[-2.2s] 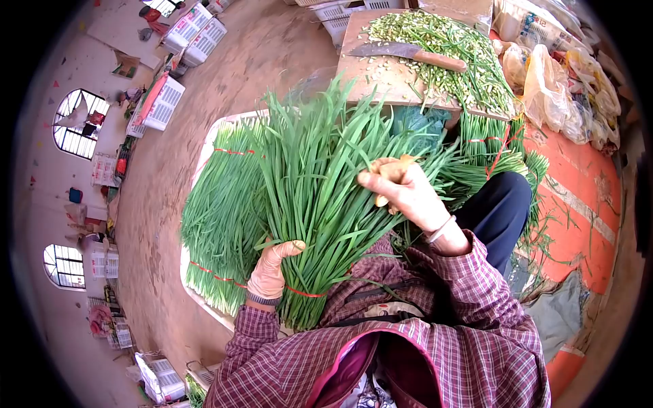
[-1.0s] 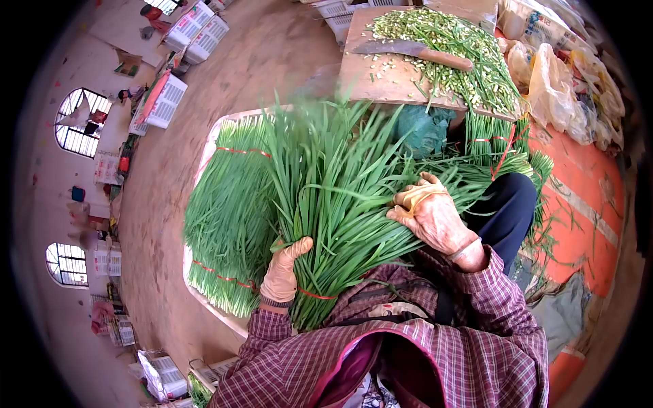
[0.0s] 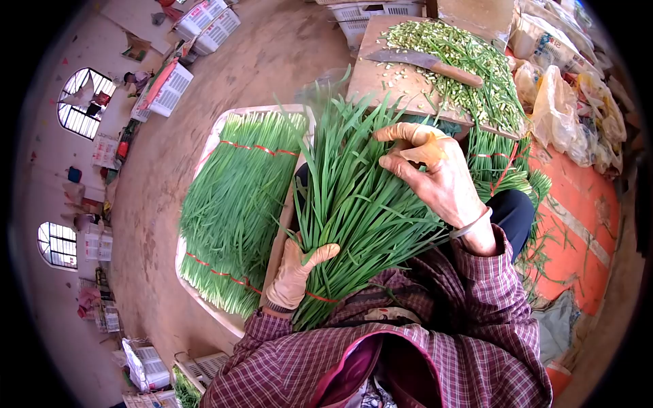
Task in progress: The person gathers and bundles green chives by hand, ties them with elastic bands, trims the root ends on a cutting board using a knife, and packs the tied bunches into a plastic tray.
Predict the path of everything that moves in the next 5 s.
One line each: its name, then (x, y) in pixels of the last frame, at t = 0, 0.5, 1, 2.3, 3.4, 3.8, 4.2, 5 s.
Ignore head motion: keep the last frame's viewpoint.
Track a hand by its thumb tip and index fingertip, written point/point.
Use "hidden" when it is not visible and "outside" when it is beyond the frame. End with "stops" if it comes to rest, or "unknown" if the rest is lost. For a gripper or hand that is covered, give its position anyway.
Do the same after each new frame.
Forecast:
bunch of green chives tied with a red band: (352, 214) (353, 215) (353, 208) (334, 208) (322, 211) (321, 207) (325, 209) (329, 208)
left hand: (339, 249)/(314, 205) (339, 249)/(313, 205) (330, 246)/(318, 211) (301, 234)/(312, 221) (305, 227)/(308, 211) (307, 228)/(306, 211) (309, 230)/(300, 205) (316, 226)/(319, 212)
right hand: (388, 165)/(387, 158) (380, 172)/(379, 167) (461, 112)/(445, 121) (478, 121)/(461, 116) (364, 205)/(362, 215) (341, 249)/(338, 245) (423, 171)/(392, 170) (331, 223)/(328, 226)

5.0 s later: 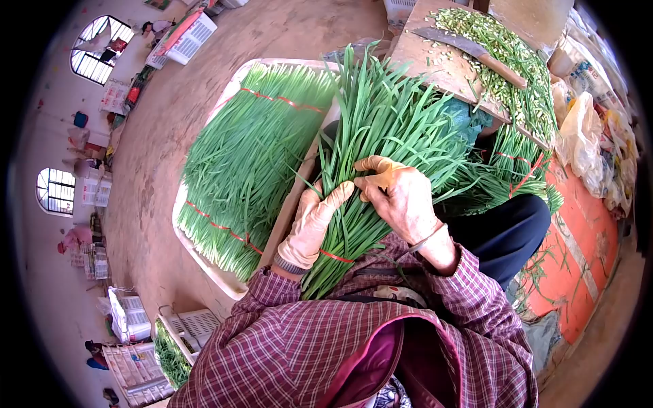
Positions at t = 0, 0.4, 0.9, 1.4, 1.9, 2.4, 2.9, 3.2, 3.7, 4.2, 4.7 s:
bunch of green chives tied with a red band: (367, 168) (379, 160) (348, 168) (351, 166) (347, 168) (349, 154) (420, 93) (435, 98) (383, 110) (345, 95) (340, 114)
left hand: (351, 185)/(354, 172) (380, 216)/(357, 163) (320, 196)/(321, 172) (323, 199)/(322, 173) (324, 199)/(324, 181) (322, 174)/(326, 160) (381, 78)/(396, 60) (342, 159)/(382, 145) (336, 165)/(409, 148) (323, 119)/(374, 106) (329, 144)/(371, 122)
right hand: (367, 185)/(362, 188) (361, 187)/(365, 190) (403, 208)/(406, 187) (431, 195)/(434, 172) (394, 181)/(406, 161) (457, 170)/(467, 156) (418, 173)/(422, 143) (449, 166)/(431, 155) (435, 177)/(393, 180) (385, 178)/(378, 166) (394, 144)/(393, 152)

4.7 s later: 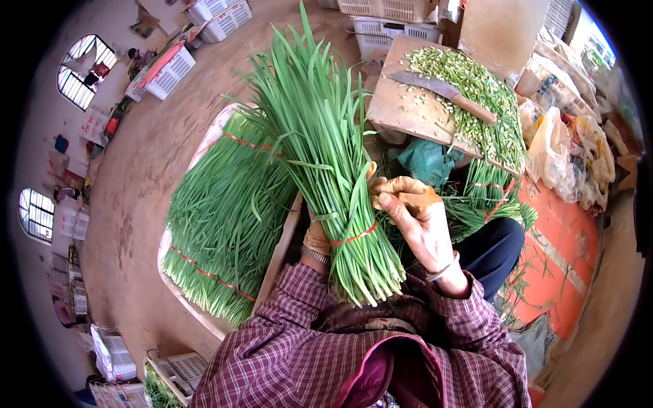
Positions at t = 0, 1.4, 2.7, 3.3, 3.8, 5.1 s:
bunch of green chives tied with a red band: (329, 168) (344, 170) (354, 171) (362, 171) (371, 179) (378, 168)
left hand: (321, 199)/(357, 174) (318, 190)/(363, 175) (330, 179)/(357, 166) (342, 179)/(365, 170) (347, 179)/(368, 172) (367, 187)/(372, 172)
right hand: (384, 199)/(381, 205) (423, 220)/(414, 222) (416, 218)/(416, 215) (393, 221)/(394, 215) (438, 182)/(426, 188) (452, 214)/(457, 214)

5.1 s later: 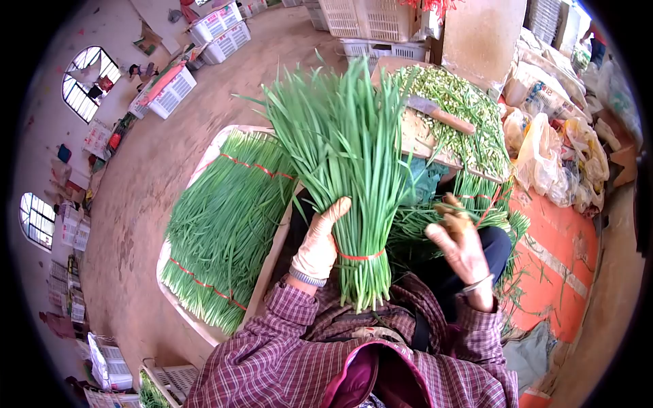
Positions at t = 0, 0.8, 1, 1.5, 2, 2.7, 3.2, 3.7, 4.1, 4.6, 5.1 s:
bunch of green chives tied with a red band: (355, 184) (380, 181) (381, 187) (380, 189) (382, 191) (378, 186) (382, 189) (386, 196) (386, 196) (392, 204) (376, 192)
left hand: (343, 201)/(351, 188) (356, 209)/(362, 195) (358, 211)/(365, 194) (361, 214)/(364, 197) (368, 217)/(371, 201) (361, 212)/(365, 197) (364, 215)/(371, 200) (376, 220)/(379, 204) (378, 223)/(380, 210) (369, 224)/(376, 205) (352, 201)/(355, 177)
right hand: (428, 224)/(436, 225) (413, 185)/(423, 174) (407, 187)/(418, 171) (495, 166)/(497, 158) (423, 163)/(421, 169) (434, 153)/(428, 159) (472, 159)/(459, 159) (412, 162)/(411, 175) (503, 129)/(499, 110) (425, 200)/(431, 191) (467, 192)/(480, 175)

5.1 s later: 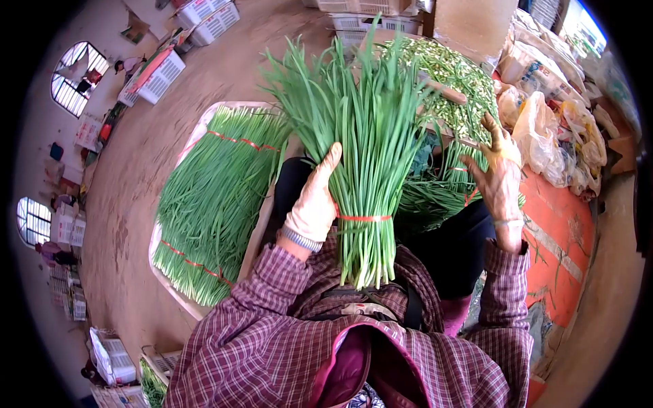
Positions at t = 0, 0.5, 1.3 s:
bunch of green chives tied with a red band: (364, 158) (369, 152) (358, 127)
left hand: (339, 168)/(342, 144) (315, 124)/(361, 120) (344, 135)/(337, 63)
right hand: (461, 159)/(474, 141) (381, 154)/(388, 93) (338, 123)/(371, 61)

